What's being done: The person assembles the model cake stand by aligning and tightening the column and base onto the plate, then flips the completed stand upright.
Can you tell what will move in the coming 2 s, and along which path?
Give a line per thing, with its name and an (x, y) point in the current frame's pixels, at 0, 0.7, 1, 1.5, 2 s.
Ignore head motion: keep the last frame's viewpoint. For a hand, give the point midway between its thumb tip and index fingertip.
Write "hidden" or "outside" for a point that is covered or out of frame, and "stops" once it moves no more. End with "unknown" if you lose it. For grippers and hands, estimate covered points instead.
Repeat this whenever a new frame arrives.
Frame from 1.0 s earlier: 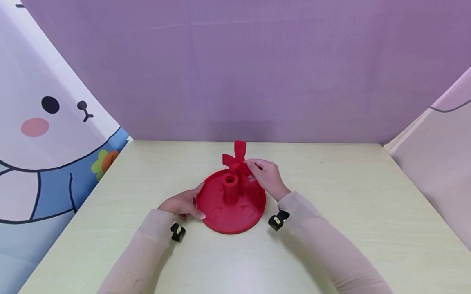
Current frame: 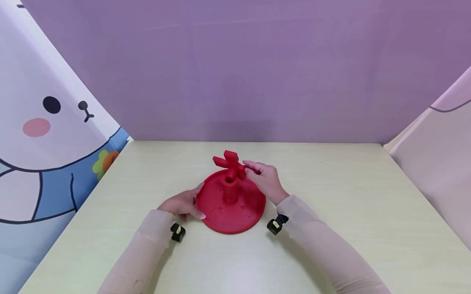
red cross-shaped base: (236, 167) (234, 167) (231, 169) (231, 172) (229, 174)
right hand: (243, 167) (241, 168) (239, 171) (239, 176) (239, 181)

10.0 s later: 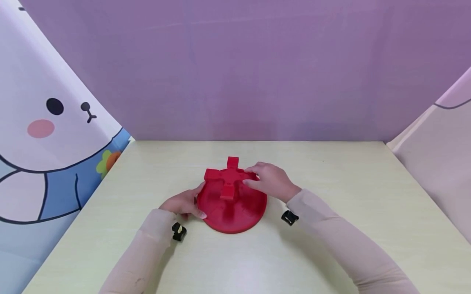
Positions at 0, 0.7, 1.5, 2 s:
right hand: (244, 179) (238, 185) (236, 173) (235, 174)

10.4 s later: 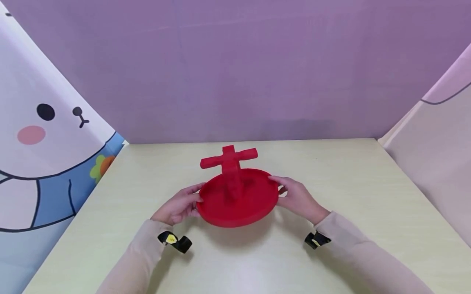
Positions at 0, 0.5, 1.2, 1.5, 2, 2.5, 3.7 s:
red round plate with column: (237, 198) (236, 194) (244, 183) (248, 175) (248, 176) (248, 179) (249, 183)
red cross-shaped base: (230, 158) (227, 154) (240, 153) (241, 140) hidden hidden hidden
left hand: (204, 192) (205, 194) (202, 176) (210, 181) (211, 180) (209, 174) (214, 179)
right hand: (268, 189) (266, 189) (277, 179) (279, 178) (281, 176) (281, 172) (283, 177)

